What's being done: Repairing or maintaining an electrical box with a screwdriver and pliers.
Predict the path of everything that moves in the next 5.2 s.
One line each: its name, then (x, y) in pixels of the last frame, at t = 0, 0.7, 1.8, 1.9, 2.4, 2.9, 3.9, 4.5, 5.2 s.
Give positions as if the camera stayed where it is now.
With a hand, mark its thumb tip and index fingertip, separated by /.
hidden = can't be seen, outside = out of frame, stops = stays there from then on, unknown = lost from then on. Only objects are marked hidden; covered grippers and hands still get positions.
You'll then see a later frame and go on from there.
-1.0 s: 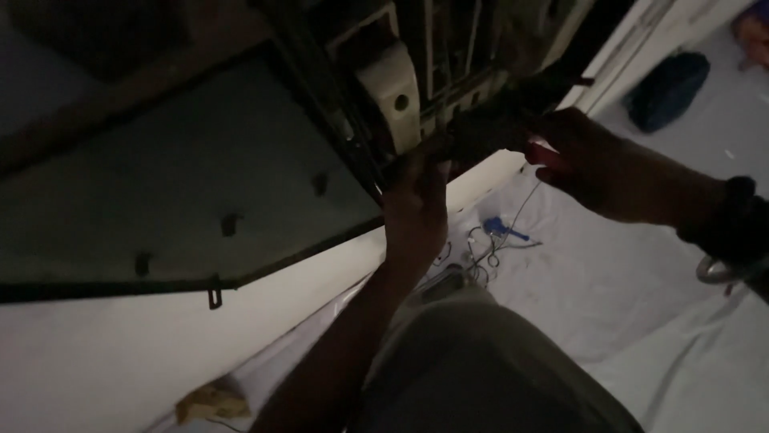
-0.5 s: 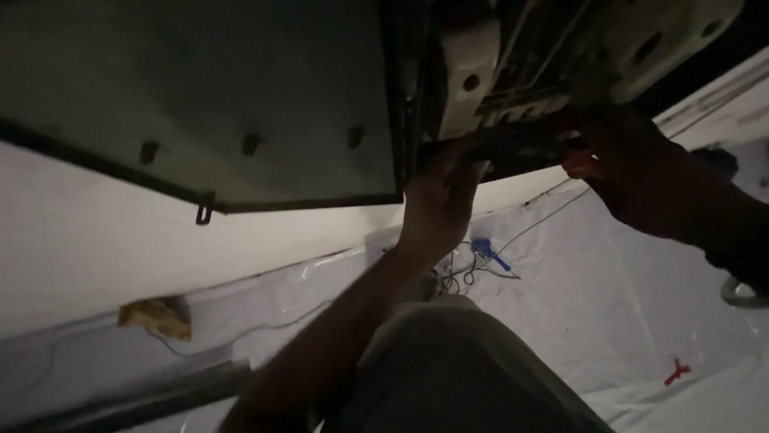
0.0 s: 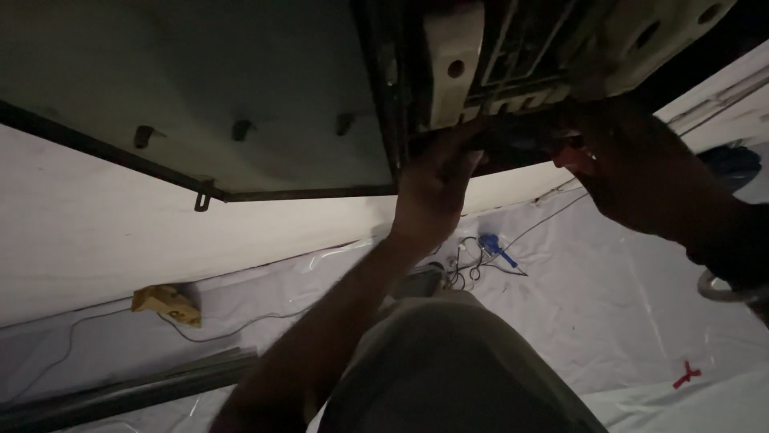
red-handled pliers: (555, 144) (573, 152) (541, 164) (538, 160) (543, 159) (545, 157) (592, 183) (600, 203) (545, 181)
left hand: (477, 152)/(483, 126) (472, 153)/(477, 136) (470, 158)/(474, 144) (469, 156)/(473, 146) (468, 158)/(472, 148) (470, 159)/(474, 146) (483, 170)/(482, 138) (482, 158)/(500, 149) (501, 216)/(511, 193)
right hand: (575, 172)/(562, 150) (592, 176)/(578, 123) (543, 183)/(519, 129) (545, 182)/(524, 124) (550, 184)/(539, 128) (548, 185)/(532, 131) (577, 210)/(578, 194) (609, 228)/(584, 214) (534, 184)/(551, 154)

